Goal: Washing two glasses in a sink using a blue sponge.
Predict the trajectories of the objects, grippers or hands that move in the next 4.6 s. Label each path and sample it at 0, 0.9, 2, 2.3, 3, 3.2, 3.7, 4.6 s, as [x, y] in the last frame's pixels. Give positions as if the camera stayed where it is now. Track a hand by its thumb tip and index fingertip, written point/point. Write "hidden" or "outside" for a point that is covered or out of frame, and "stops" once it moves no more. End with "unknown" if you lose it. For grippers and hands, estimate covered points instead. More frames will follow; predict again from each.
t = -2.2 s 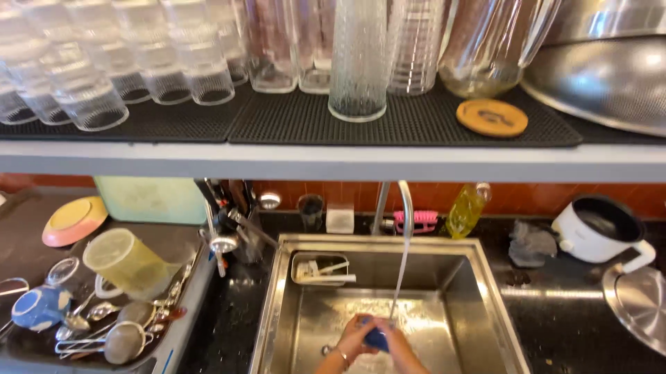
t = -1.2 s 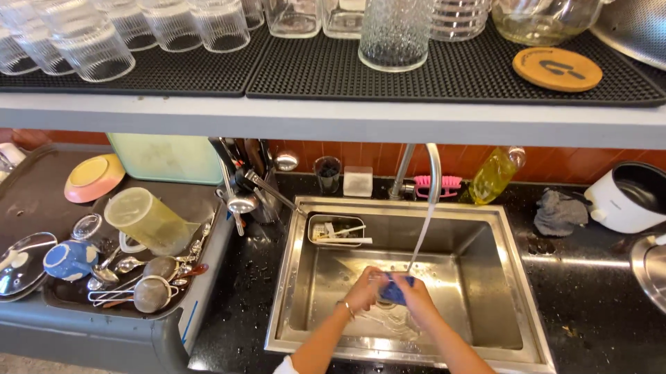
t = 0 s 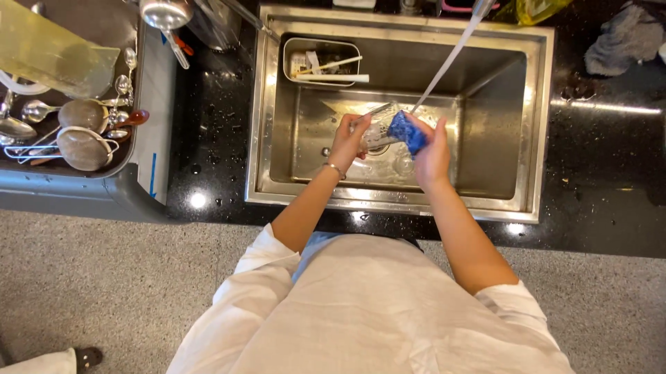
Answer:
clear ribbed drinking glass: [377, 127] [391, 140] [386, 125] [393, 113] [412, 83] [406, 85] [398, 89] [404, 110]
blue sponge: [408, 131] [397, 160] [460, 132] [467, 135] [457, 151] [447, 154] [446, 158] [443, 159]
left hand: [369, 119]/[364, 122] [370, 127]/[385, 145] [388, 158]/[388, 109] [403, 141]/[387, 91] [396, 63]/[422, 73] [383, 68]/[412, 73] [373, 80]/[412, 83] [417, 90]/[410, 98]
right hand: [445, 119]/[408, 117] [379, 158]/[384, 150] [466, 116]/[463, 116] [482, 113]/[469, 121] [481, 134]/[451, 134] [461, 136]/[440, 140] [449, 142]/[436, 147] [454, 143]/[434, 147]

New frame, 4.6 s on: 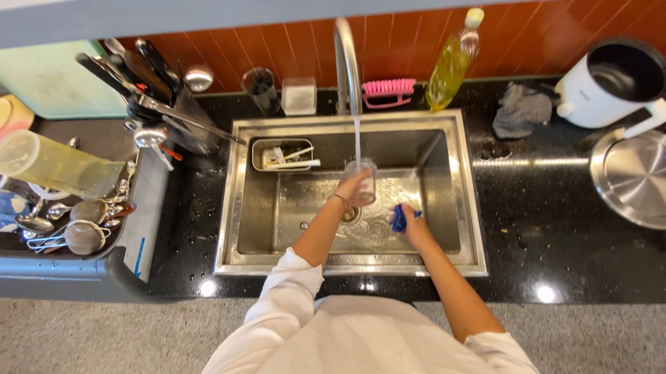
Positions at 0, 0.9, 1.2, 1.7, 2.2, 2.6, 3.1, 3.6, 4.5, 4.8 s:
clear ribbed drinking glass: [360, 182] [351, 183] [347, 168] [371, 160] [367, 176] [359, 178] [362, 168] [354, 167] [368, 176] [359, 182]
left hand: [364, 165]/[365, 172] [350, 199]/[357, 160] [347, 188]/[347, 151] [384, 178]/[362, 147] [377, 197]/[360, 159] [356, 167]/[351, 159] [346, 152]/[368, 163] [329, 162]/[360, 160] [348, 155]/[374, 161] [347, 154]/[369, 169]
right hand: [406, 203]/[392, 209] [400, 202]/[391, 211] [398, 204]/[391, 213] [399, 203]/[391, 211] [399, 203]/[391, 211] [398, 203]/[389, 210] stops

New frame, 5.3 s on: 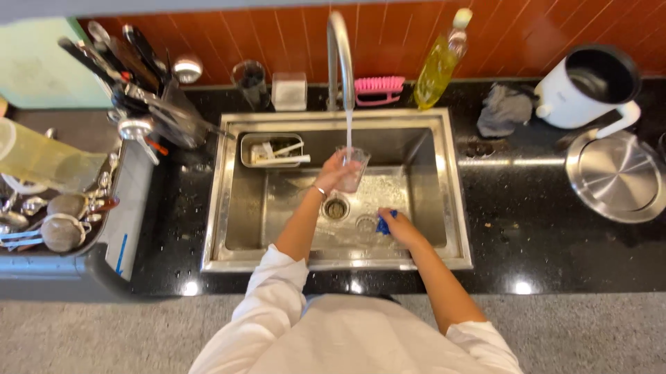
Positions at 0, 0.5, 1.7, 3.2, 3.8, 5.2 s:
clear ribbed drinking glass: [351, 169] [369, 155] [356, 180] [370, 166] [345, 161] [263, 201]
blue sponge: [385, 222] [388, 221] [388, 222] [385, 220] [391, 209] [273, 77]
left hand: [354, 166]/[354, 153] [373, 174]/[368, 138] [361, 201]/[355, 164] [380, 183]/[366, 152] [330, 146]/[354, 152] [244, 189]/[271, 204]
right hand: [381, 210]/[378, 221] [384, 207]/[382, 218] [383, 209]/[379, 217] [382, 205]/[379, 217] [392, 198]/[389, 204] [303, 97]/[309, 89]

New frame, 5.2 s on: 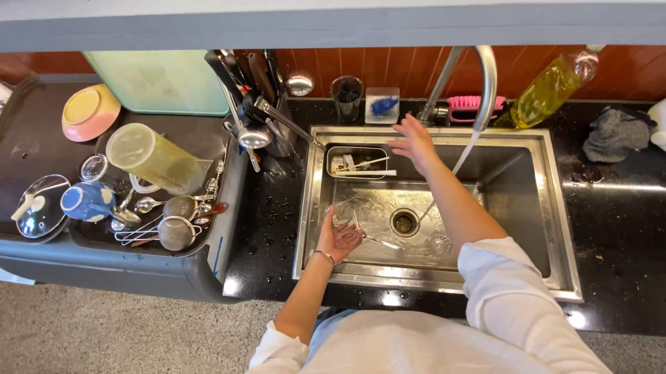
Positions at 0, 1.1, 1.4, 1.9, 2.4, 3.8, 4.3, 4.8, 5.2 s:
clear ribbed drinking glass: [346, 220] [350, 226] [362, 231] [351, 224] [346, 224] [348, 229] [348, 236] [351, 194] [344, 176]
small metal spoon: [378, 241] [378, 241] [378, 241] [411, 222] [442, 204] [437, 209] [412, 187] hidden hidden
left hand: [330, 207]/[350, 224] [364, 242]/[337, 212] [376, 243]/[350, 213] [364, 233]/[334, 207] [359, 238]/[334, 210] [362, 244]/[337, 215] [361, 247]/[335, 219] [364, 214]/[347, 180] [355, 193]/[341, 163]

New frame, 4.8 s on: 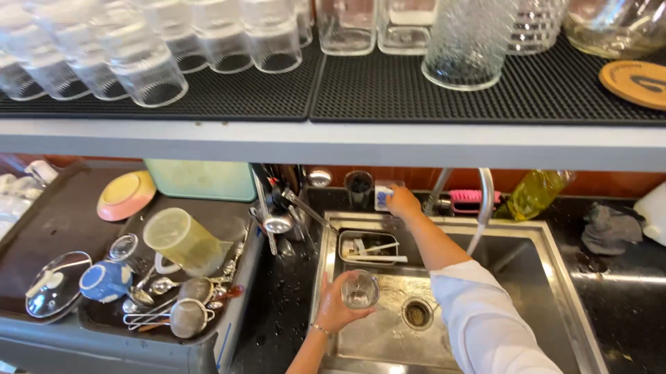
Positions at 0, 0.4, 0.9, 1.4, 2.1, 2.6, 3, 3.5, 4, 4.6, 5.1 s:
clear ribbed drinking glass: [359, 290] [351, 270] [350, 270] [347, 266] [346, 268] [357, 270] [390, 314] [390, 330] stops
small metal spoon: hidden hidden hidden hidden [421, 252] [462, 297] [477, 295] [489, 278] [506, 278] [503, 290] [471, 291]
left hand: [373, 312]/[355, 275] [363, 288]/[348, 256] [362, 286]/[345, 258] [360, 282]/[343, 255] [359, 282]/[343, 254] [370, 289]/[350, 255] [407, 332]/[379, 298] [412, 347]/[381, 315] [403, 341]/[372, 316] stops
right hand: [387, 193]/[389, 184] [377, 200]/[390, 189] [383, 183]/[384, 173] [393, 193]/[393, 193] [423, 220]/[421, 220] [438, 272]/[433, 274] [447, 268]/[444, 280] [441, 258]/[437, 255] [437, 259]/[436, 261] [445, 268]/[436, 265] [441, 259]/[440, 259]

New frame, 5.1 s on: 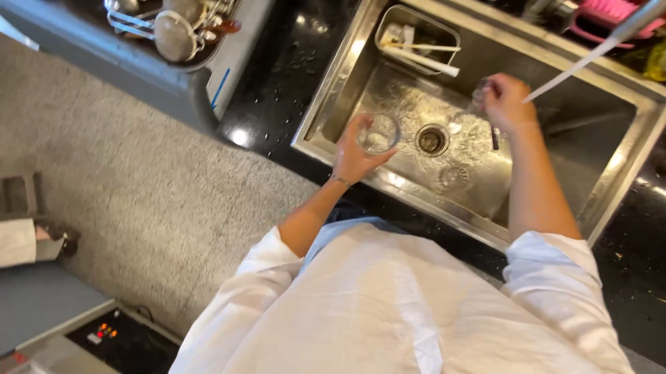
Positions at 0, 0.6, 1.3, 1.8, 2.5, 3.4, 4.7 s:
clear ribbed drinking glass: [377, 134] [371, 136] [371, 134] [371, 137] [372, 132] [297, 88] [341, 104]
small metal spoon: [489, 114] [476, 126] [479, 123] [485, 77] [445, 130] outside hidden
left hand: [391, 152]/[365, 114] [387, 153]/[365, 117] [388, 153]/[367, 115] [384, 154]/[364, 116] [382, 148]/[361, 114] [312, 106]/[278, 73] [356, 127]/[338, 81]
right hand: [484, 89]/[482, 88] [520, 101]/[516, 96] [501, 98]/[496, 93] [488, 77]/[484, 84] [442, 136]/[441, 129] [298, 2]/outside [421, 75]/[414, 84]

